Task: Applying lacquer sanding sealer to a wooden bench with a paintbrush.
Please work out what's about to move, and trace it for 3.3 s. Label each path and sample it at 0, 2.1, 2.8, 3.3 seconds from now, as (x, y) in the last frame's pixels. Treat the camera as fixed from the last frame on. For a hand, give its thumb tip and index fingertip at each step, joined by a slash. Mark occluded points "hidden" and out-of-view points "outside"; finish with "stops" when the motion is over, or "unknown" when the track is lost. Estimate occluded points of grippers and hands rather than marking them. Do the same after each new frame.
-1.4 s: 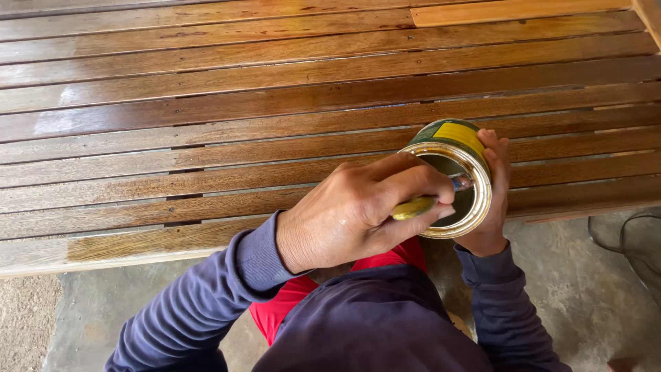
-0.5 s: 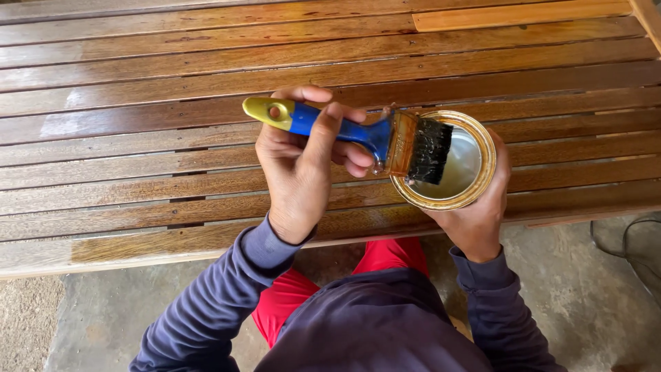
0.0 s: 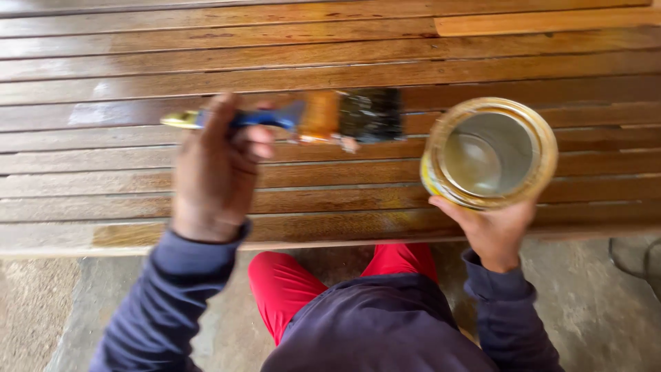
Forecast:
paintbrush with blue and yellow handle: (289, 117) outside (120, 130) (315, 115)
green and yellow sanding sealer can: (487, 155) hidden (514, 191) (507, 195)
left hand: (222, 98)/(237, 104) outside (97, 100)/(88, 104) (308, 101)/(300, 92)

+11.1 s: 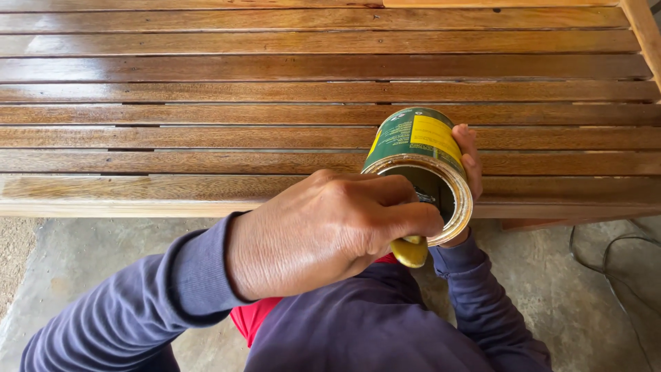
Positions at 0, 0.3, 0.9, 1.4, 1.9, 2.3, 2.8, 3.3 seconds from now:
paintbrush with blue and yellow handle: (413, 240) (412, 230) (419, 238) (405, 176) (341, 134) (317, 107) (293, 87) (289, 84)
green and yellow sanding sealer can: (418, 170) (419, 171) (423, 170) (426, 162) (413, 156) (416, 135) (398, 115) (384, 117)
left hand: (397, 256)/(436, 230) (395, 250)/(435, 220) (399, 257)/(448, 222) (401, 204)/(413, 170) (353, 136)/(341, 129) (267, 74)/(275, 72) (221, 65)/(231, 66) (216, 61)/(228, 68)
right hand: (420, 181)/(464, 161) (415, 188)/(463, 165) (420, 183)/(469, 164) (400, 184)/(468, 148) (378, 180)/(452, 125) (378, 175)/(453, 120) (367, 163)/(432, 104) (362, 163)/(404, 100)

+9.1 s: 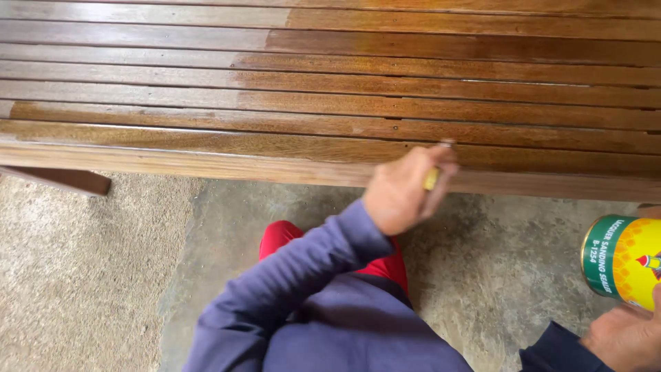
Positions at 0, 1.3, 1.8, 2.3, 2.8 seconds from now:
paintbrush with blue and yellow handle: (436, 170) (242, 98) (420, 92) (65, 90) (316, 92)
green and yellow sanding sealer can: hidden (620, 263) (616, 263) (607, 242) (566, 221)
left hand: (437, 176)/(438, 156) (238, 81)/(232, 73) (421, 100)/(417, 81) (49, 67)/(43, 66) (307, 70)/(296, 54)

